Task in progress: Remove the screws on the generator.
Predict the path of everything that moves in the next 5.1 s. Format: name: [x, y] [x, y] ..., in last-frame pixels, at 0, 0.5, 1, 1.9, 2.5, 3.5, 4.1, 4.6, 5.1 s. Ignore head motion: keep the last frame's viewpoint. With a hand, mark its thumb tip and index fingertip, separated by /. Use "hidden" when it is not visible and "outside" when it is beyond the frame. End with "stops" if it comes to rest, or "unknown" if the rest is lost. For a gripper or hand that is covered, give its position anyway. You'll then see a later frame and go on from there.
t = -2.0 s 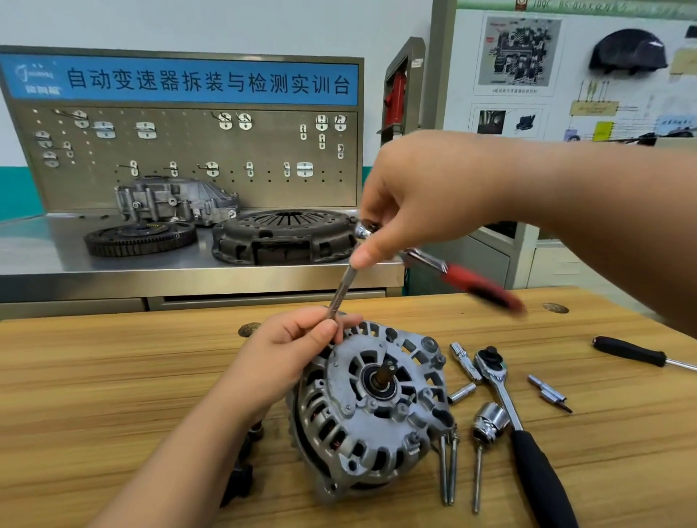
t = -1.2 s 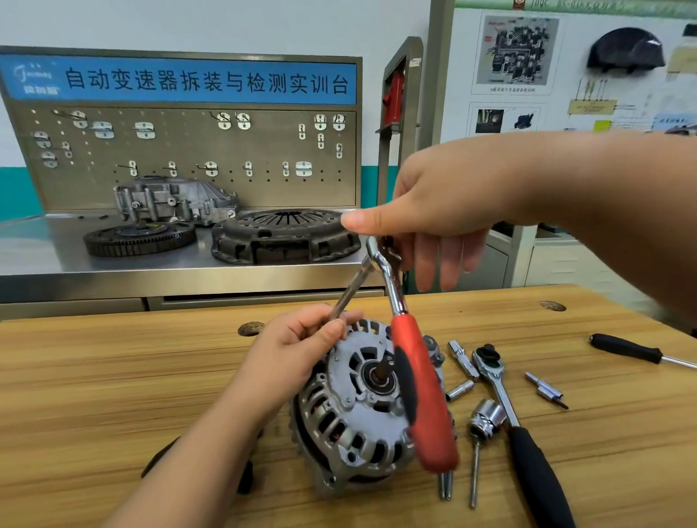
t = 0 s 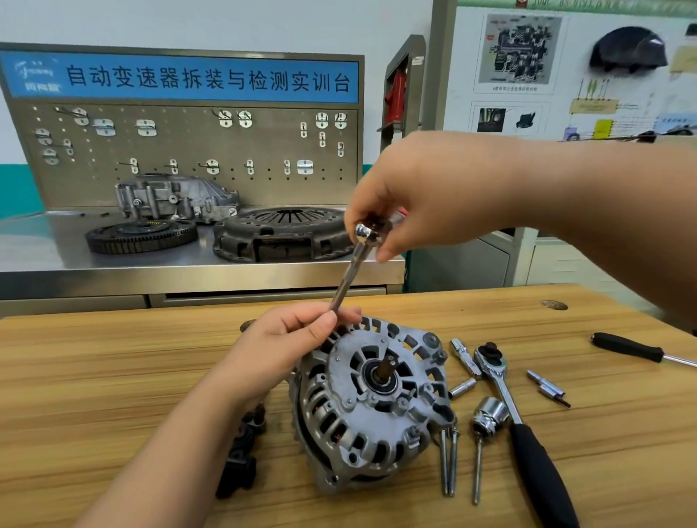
red-handled ratchet with extension bar: [367, 234] [366, 237] [368, 232] [369, 233] [465, 191] [541, 361] [616, 407] [609, 437] [612, 443]
left hand: [341, 321]/[359, 326] [336, 320]/[361, 328] [343, 320]/[355, 335] [340, 323]/[352, 337] [317, 331]/[335, 326] [349, 294]/[335, 303] [518, 412]/[509, 418] [517, 432]/[497, 427] [310, 305]/[291, 316]
right hand: [358, 262]/[362, 251] [353, 269]/[341, 254] [352, 259]/[301, 191] [344, 259]/[304, 200] [444, 191]/[414, 187] [529, 313]/[516, 303] [575, 352]/[563, 357] [584, 399]/[573, 403] [460, 339]/[457, 357]

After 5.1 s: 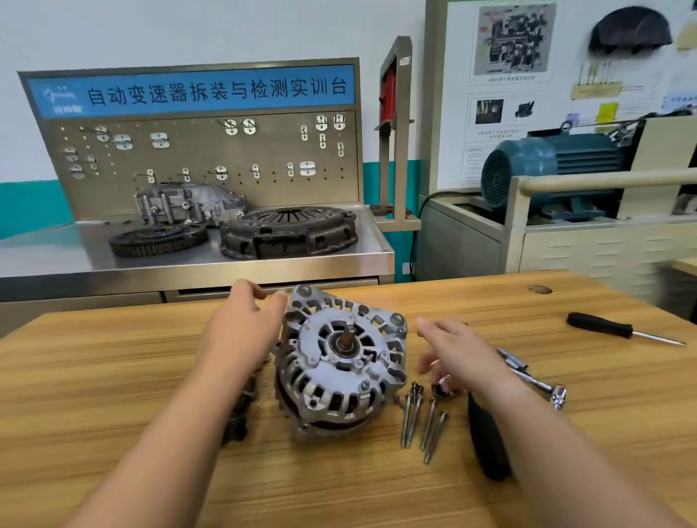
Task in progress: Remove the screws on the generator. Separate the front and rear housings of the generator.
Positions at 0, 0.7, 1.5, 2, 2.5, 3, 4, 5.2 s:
generator housing half with rotor shaft: [343, 354] [305, 365] [291, 357] [278, 385] [296, 395] [308, 417] [333, 363] [310, 333]
bowl-shaped generator housing half: [316, 429] [317, 440] [307, 357] [301, 309] [320, 315] [338, 331] hidden [317, 416]
copper-wound stator ring: hidden hidden hidden [283, 324] [312, 333] [327, 355] hidden [315, 398]
left hand: [283, 288]/[269, 299] [281, 308]/[278, 316] [257, 300]/[267, 309] [261, 299]/[254, 315] [276, 304]/[258, 319] [305, 314]/[279, 306] [315, 282]/[299, 302] [248, 307]/[273, 292]
right hand: [416, 315]/[415, 332] [351, 294]/[339, 311] [323, 314]/[315, 319] [302, 376]/[301, 342] [377, 331]/[355, 324] [389, 346]/[386, 327] [359, 298]/[373, 321] [364, 290]/[347, 288]

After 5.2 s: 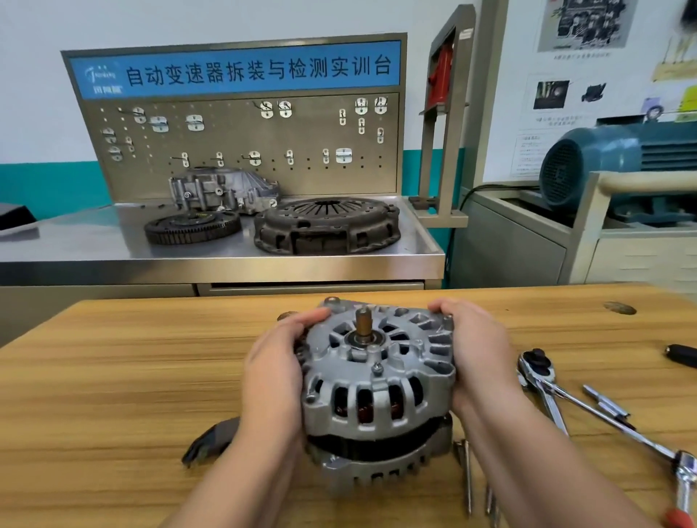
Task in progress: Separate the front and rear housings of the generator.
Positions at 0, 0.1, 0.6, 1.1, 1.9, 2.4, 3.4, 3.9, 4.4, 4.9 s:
generator housing half with rotor shaft: [372, 365] [366, 349] [365, 366] [364, 377] [318, 381] [323, 430] [386, 453] [385, 467] [374, 480] [357, 479]
bowl-shaped generator housing half: [376, 466] [366, 454] [368, 461] [365, 473] [402, 304] [349, 331] [410, 354] [391, 361] [374, 378] [352, 377]
copper-wound stator ring: [376, 446] [366, 435] [366, 441] [363, 456] [339, 395] [321, 350] [398, 374] [389, 426] [369, 441] [352, 439]
left hand: [296, 325]/[327, 310] [288, 313]/[319, 293] [300, 345]/[329, 322] [300, 335]/[322, 325] [255, 310]/[303, 313] [266, 347]/[283, 368] [371, 315]/[342, 329] [341, 344]/[327, 345] [315, 375]/[308, 351] [281, 365]/[286, 405]
right hand: [432, 309]/[416, 309] [429, 305]/[413, 305] [428, 326]/[412, 325] [432, 327]/[395, 339] [361, 303]/[332, 304] [376, 413]/[340, 362] [440, 352]/[403, 387] [447, 369]/[421, 353] [426, 380]/[412, 360] [404, 369]/[401, 404]

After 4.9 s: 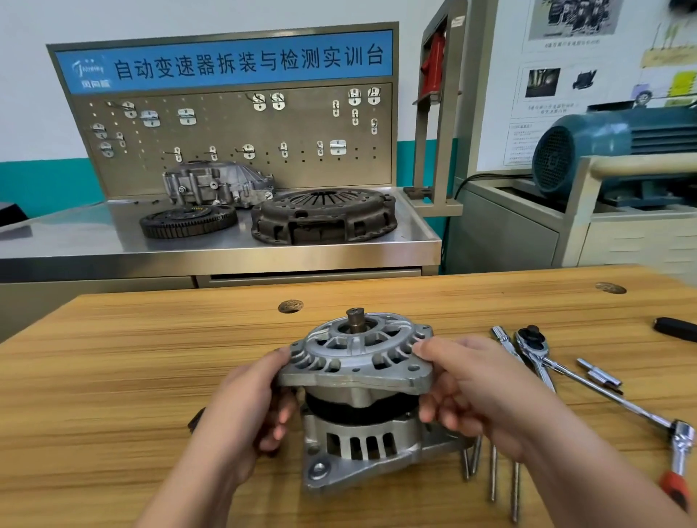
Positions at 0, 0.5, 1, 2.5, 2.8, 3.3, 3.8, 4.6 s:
generator housing half with rotor shaft: [365, 449] [335, 446] [373, 415] [386, 467] [360, 287] [387, 360] [384, 439] [365, 380]
bowl-shaped generator housing half: [357, 354] [343, 348] [373, 323] [381, 388] [361, 377] [389, 458] outside [383, 481]
copper-wound stator ring: [359, 412] [338, 412] [373, 389] hidden [364, 302] [395, 409] outside [378, 469]
left hand: [287, 345]/[294, 383] [274, 331]/[274, 370] [312, 348]/[315, 370] [332, 337]/[358, 362] [308, 297]/[344, 304] [375, 384]/[354, 342] [355, 421]/[332, 380] [301, 371]/[333, 340]
right hand: [407, 344]/[405, 377] [392, 348]/[392, 369] [436, 337]/[422, 354] [409, 303]/[395, 336] [394, 331]/[384, 294] [437, 451]/[427, 351] [427, 365]/[419, 365] [408, 334]/[424, 331]

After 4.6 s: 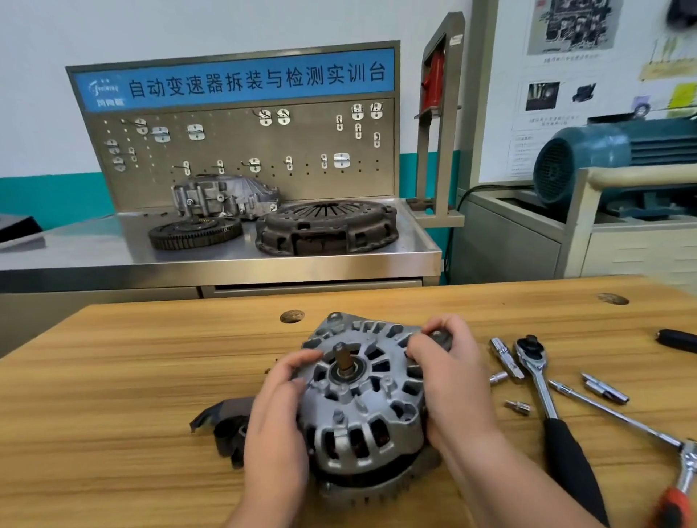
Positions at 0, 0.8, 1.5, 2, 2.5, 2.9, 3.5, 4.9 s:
generator housing half with rotor shaft: [359, 386] [362, 377] [361, 380] [336, 383] [337, 387] [337, 389] [354, 372] [352, 366]
bowl-shaped generator housing half: [376, 487] [367, 467] [361, 476] [342, 476] [338, 481] [342, 479] [355, 445] [350, 425]
copper-wound stator ring: [370, 475] [364, 441] [361, 452] [341, 457] [339, 461] [342, 460] [353, 416] [351, 394]
left hand: [297, 377]/[329, 347] [299, 355]/[314, 343] [300, 352]/[324, 356] [279, 363]/[295, 347] [279, 361]/[298, 334] [282, 361]/[298, 337] [310, 403]/[307, 352] [293, 367]/[283, 396]
right hand: [402, 342]/[417, 339] [408, 337]/[407, 333] [396, 355]/[396, 351] [379, 361]/[380, 348] [384, 378]/[384, 361] [392, 364]/[389, 350] [388, 378]/[373, 358] [403, 372]/[410, 396]

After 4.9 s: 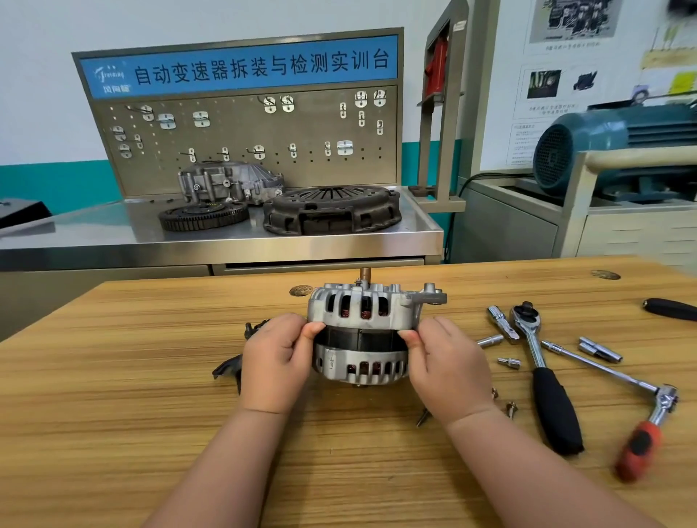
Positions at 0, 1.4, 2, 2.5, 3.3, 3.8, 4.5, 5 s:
generator housing half with rotor shaft: [367, 307] [367, 239] [359, 302] [344, 216] [144, 374] [142, 355] stops
bowl-shaped generator housing half: [363, 367] [371, 319] [366, 386] [349, 368] stops
copper-wound stator ring: [364, 340] [374, 318] [369, 372] [351, 344] [351, 344] [351, 344] [356, 304] [306, 456]
left hand: [311, 318]/[301, 347] [368, 307]/[304, 222] [370, 353]/[316, 272] [368, 286]/[295, 182] [95, 372]/[124, 353] [230, 312]/[222, 319] [305, 280]/[304, 278] [246, 432]/[227, 438]
right hand: [410, 324]/[416, 346] [394, 237]/[374, 247] [394, 290]/[379, 307] [388, 210]/[374, 224] [172, 320]/[185, 353] [364, 289]/[379, 290] [391, 277]/[401, 290] [347, 421]/[374, 424]

